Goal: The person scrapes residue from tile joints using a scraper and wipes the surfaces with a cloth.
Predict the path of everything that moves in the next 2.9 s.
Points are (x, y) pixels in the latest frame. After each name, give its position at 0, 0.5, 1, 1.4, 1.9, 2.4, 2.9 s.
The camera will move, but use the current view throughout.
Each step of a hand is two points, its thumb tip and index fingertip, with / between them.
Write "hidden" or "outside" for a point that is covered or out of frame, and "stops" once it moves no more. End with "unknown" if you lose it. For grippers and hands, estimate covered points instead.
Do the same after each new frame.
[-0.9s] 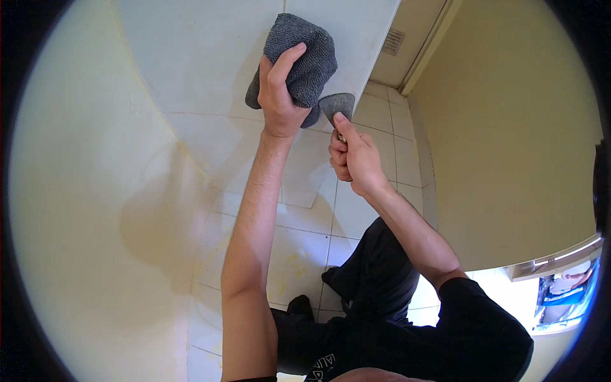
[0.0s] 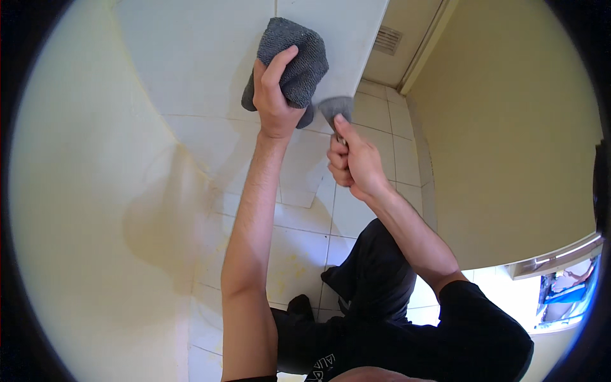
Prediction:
right hand: (342, 111)/(351, 149) (345, 115)/(359, 153) (348, 117)/(363, 155) (349, 116)/(368, 154) (348, 109)/(367, 144) (358, 112)/(365, 147) (356, 108)/(363, 143)

